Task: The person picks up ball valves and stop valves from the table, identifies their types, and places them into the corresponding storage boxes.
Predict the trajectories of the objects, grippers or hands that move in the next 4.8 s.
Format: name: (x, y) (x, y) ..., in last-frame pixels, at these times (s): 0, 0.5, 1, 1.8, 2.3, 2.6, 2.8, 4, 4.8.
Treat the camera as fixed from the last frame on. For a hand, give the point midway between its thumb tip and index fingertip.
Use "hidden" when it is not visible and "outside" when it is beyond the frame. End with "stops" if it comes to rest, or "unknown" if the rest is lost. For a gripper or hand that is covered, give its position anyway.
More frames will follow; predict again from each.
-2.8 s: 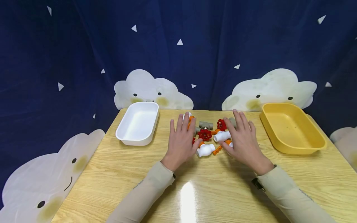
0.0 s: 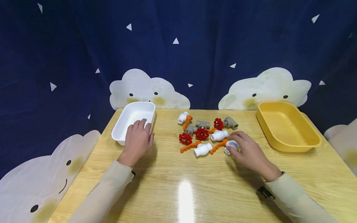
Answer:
white plastic storage box: (134, 122) (134, 122) (134, 122) (135, 123) (134, 123) (134, 123) (134, 123) (144, 126) (152, 129)
left hand: (153, 129) (140, 124) (125, 122) (118, 125) (118, 125) (118, 124) (118, 124) (129, 127) (137, 131)

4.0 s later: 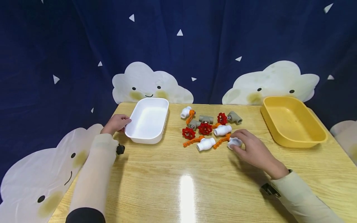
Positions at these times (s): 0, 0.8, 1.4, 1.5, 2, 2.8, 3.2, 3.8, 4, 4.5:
white plastic storage box: (147, 120) (155, 123) (160, 125) (161, 126) (164, 127) (169, 129) (172, 129) (172, 129) (172, 130) (171, 133)
left hand: (132, 121) (140, 125) (143, 129) (143, 130) (146, 131) (151, 134) (153, 134) (154, 135) (153, 135) (153, 131)
right hand: (232, 142) (233, 143) (233, 144) (233, 144) (233, 144) (234, 146) (236, 146) stops

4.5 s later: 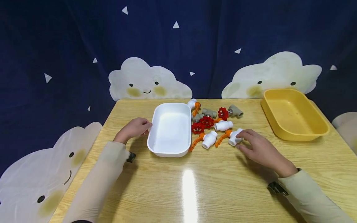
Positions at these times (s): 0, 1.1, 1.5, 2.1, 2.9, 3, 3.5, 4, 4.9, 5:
white plastic storage box: (170, 129) (170, 130) (172, 130) (176, 131) (182, 131) (182, 131) (182, 131) (186, 132) stops
left hand: (152, 128) (154, 125) (156, 125) (159, 125) (165, 126) (166, 126) (165, 125) (168, 126) stops

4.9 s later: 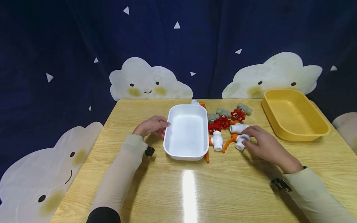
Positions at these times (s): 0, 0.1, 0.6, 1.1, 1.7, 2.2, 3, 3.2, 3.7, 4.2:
right hand: (243, 138) (243, 138) (241, 132) (235, 127) (230, 116) (225, 105) (217, 105) (214, 105) (211, 105) (207, 107)

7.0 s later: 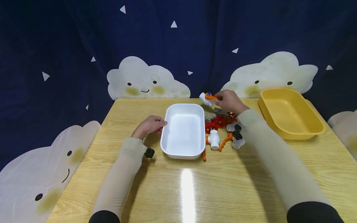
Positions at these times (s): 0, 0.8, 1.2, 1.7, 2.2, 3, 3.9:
white ball valve with orange handle: (207, 98) (213, 101) (208, 98) (200, 103) (190, 109) (181, 117) (177, 121)
right hand: (217, 100) (220, 100) (215, 99) (207, 105) (195, 110) (185, 113) (187, 122)

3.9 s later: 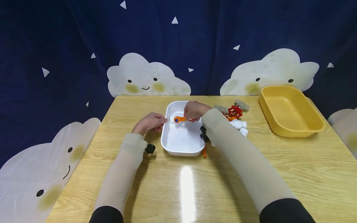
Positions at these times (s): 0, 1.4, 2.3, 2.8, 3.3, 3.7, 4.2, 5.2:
right hand: (187, 119) (191, 123) (188, 121) (186, 117) (192, 117) (200, 119) (215, 118) (250, 124)

